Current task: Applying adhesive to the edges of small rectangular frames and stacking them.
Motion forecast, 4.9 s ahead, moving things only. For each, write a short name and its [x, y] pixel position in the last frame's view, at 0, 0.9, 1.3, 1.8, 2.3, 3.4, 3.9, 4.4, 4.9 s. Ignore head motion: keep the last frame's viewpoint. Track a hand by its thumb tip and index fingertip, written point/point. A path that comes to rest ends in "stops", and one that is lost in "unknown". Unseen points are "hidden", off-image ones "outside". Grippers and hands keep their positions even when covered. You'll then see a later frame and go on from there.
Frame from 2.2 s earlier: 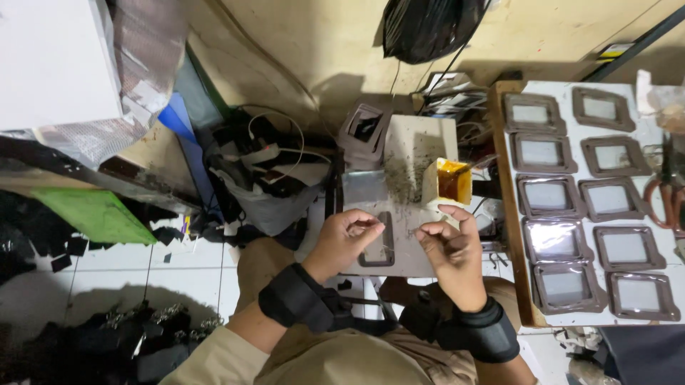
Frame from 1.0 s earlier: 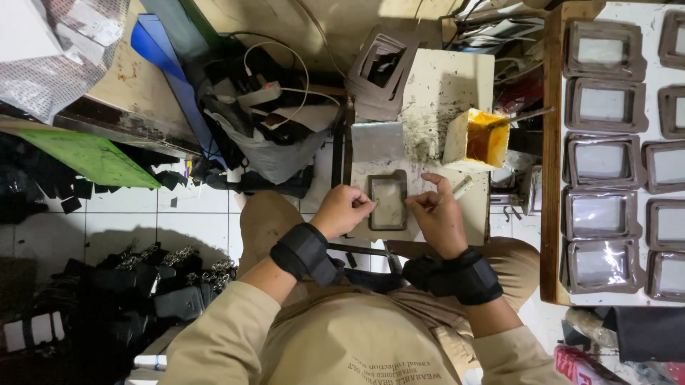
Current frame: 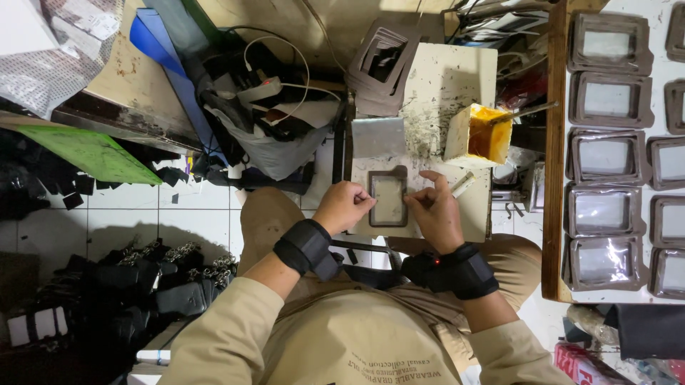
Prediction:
left hand: [372, 203]/[370, 204] [374, 203]/[371, 202] [375, 203]/[371, 203] [376, 202]/[370, 202] [377, 201]/[370, 204] [372, 204]/[363, 189] [373, 202]/[379, 180] [376, 221]/[378, 182] [374, 221]/[377, 206]
right hand: [408, 200]/[420, 175] [407, 201]/[421, 174] [407, 202]/[421, 174] [406, 202]/[419, 174] [409, 200]/[422, 172] [413, 201]/[428, 170] [413, 202]/[431, 173] [405, 222]/[423, 179] [402, 223]/[431, 175]

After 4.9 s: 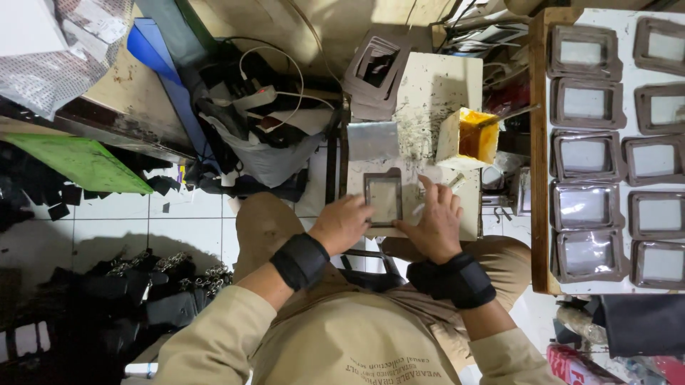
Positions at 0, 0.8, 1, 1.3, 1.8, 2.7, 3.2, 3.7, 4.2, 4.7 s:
left hand: [369, 224]/[371, 210] [370, 243]/[356, 243] [370, 246]/[359, 242] [370, 245]/[368, 237] [372, 238]/[372, 230] [385, 224]/[372, 214] [386, 229]/[374, 206] [381, 227]/[376, 197] [374, 221]/[371, 208] [377, 236]/[372, 175]
right hand: [396, 226]/[423, 178] [380, 215]/[392, 158] [380, 215]/[390, 155] [379, 210]/[386, 150] [376, 190]/[389, 127] [407, 191]/[410, 137] [411, 224]/[411, 171] [405, 189]/[409, 136] [407, 225]/[407, 172] [392, 230]/[400, 171]

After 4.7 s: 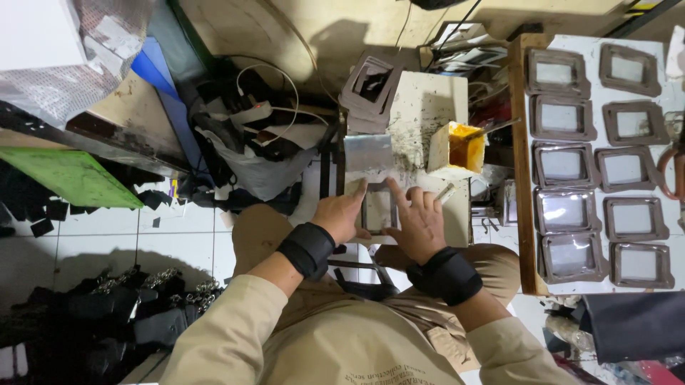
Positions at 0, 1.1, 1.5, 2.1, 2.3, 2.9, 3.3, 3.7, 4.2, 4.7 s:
brown rectangular frame: [379, 207] [400, 216] [452, 216] [560, 199] [606, 216] [634, 229] [643, 226] [650, 221] [647, 214] [647, 214]
clear plastic sheet: [379, 209] [399, 217] [452, 216] [560, 199] [606, 216] [634, 229] [643, 226] [650, 221] [647, 214] [647, 214]
left hand: [372, 241]/[366, 183] [383, 208]/[392, 197] [370, 218]/[371, 186] [359, 225]/[365, 184] [354, 225]/[363, 183] [354, 224]/[362, 183] [351, 222]/[362, 184] [355, 221]/[364, 180] [360, 210]/[364, 173] [368, 216]/[369, 176]
right hand: [386, 236]/[392, 179] [412, 218]/[421, 180] [463, 217]/[474, 183] [568, 204]/[612, 172] [609, 221]/[661, 189] [614, 219]/[651, 197] [612, 215]/[639, 205] [597, 216]/[622, 208] [570, 225]/[581, 210] [445, 197]/[442, 186]

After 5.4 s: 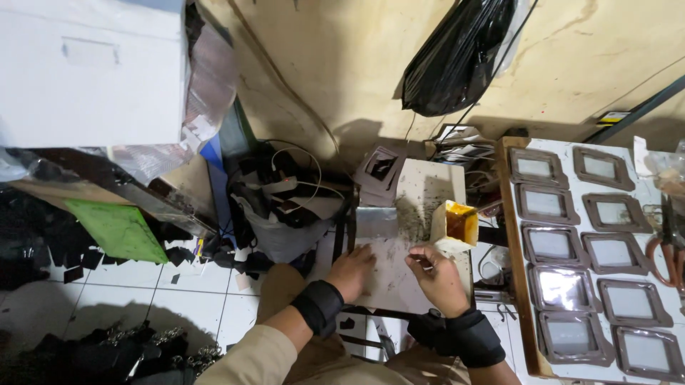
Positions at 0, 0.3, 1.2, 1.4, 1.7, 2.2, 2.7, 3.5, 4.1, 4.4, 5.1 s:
left hand: [369, 294]/[375, 258] [371, 283]/[371, 259] [375, 278]/[371, 257] [375, 276]/[374, 253] [376, 275]/[376, 253] [376, 282]/[379, 255] [374, 263]/[360, 266] [379, 266]/[369, 270] [375, 272]/[377, 256] [378, 229]/[369, 205] [373, 154]/[351, 143]
right hand: [409, 260]/[410, 255] [412, 266]/[412, 260] [425, 263]/[426, 255] [423, 261]/[424, 251] [419, 259]/[420, 250] [416, 260]/[417, 252] [430, 267]/[431, 260] [429, 276]/[429, 269] [436, 278]/[435, 272] [438, 276]/[435, 269] [458, 257]/[456, 249]

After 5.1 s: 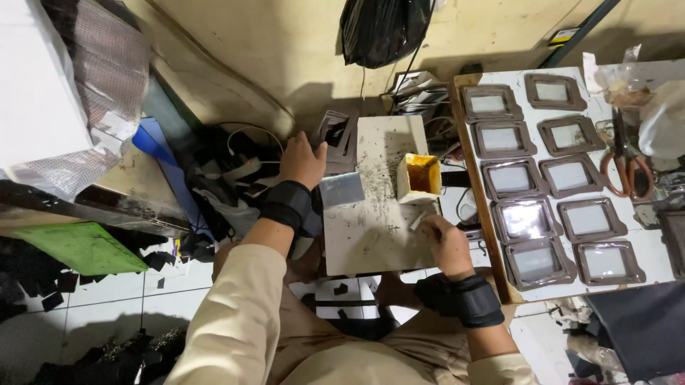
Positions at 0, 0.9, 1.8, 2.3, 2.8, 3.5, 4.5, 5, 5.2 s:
brown rectangular frame: [334, 130] [339, 147] [339, 137] [333, 152] [371, 245] stops
small white glue applicator stick: [417, 220] [425, 245] [427, 229] [434, 222] [441, 204] [437, 192] [435, 193] [406, 213] [374, 225]
left hand: [324, 144]/[302, 136] [335, 164]/[325, 159] [327, 145]/[323, 142] [322, 154]/[320, 154] [350, 234]/[354, 229] [346, 241]/[346, 238] [346, 240]/[348, 236] stops
right hand: [425, 230]/[422, 222] [417, 249]/[419, 241] [421, 234]/[425, 228] [431, 226]/[435, 220] [447, 205]/[446, 194] [440, 190]/[442, 185] [440, 190]/[441, 185] [414, 207]/[410, 198] [379, 222]/[378, 215]

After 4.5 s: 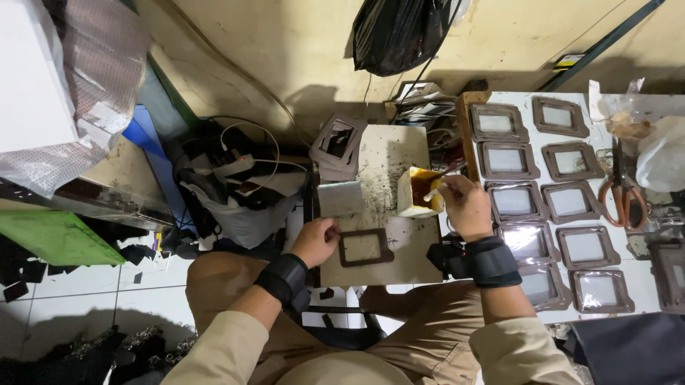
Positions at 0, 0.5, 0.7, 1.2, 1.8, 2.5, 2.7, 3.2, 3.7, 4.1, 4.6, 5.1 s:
small white glue applicator stick: [432, 192] [402, 215] [368, 225] [355, 229] [354, 229] [354, 233] [352, 236] [353, 243] [352, 256] [407, 207] [425, 189] [426, 190]
left hand: [336, 237]/[339, 231] [337, 234]/[340, 228] [337, 233]/[340, 230] [338, 232]/[342, 228] [339, 236]/[343, 229] [338, 235]/[343, 229] [337, 235]/[342, 230] [338, 235]/[341, 231] [337, 237]/[340, 232] [352, 254]/[355, 235] [343, 242]/[337, 247] [342, 249]/[337, 235]
right hand: [438, 189]/[440, 184] [411, 209]/[408, 199] [373, 222]/[373, 214] [357, 229]/[360, 222] [358, 228]/[359, 222] [356, 233]/[357, 227] [356, 236]/[357, 230] [351, 243]/[351, 238] [357, 254]/[354, 251] [415, 208]/[414, 199] [431, 192]/[432, 184] [434, 185]/[434, 181]

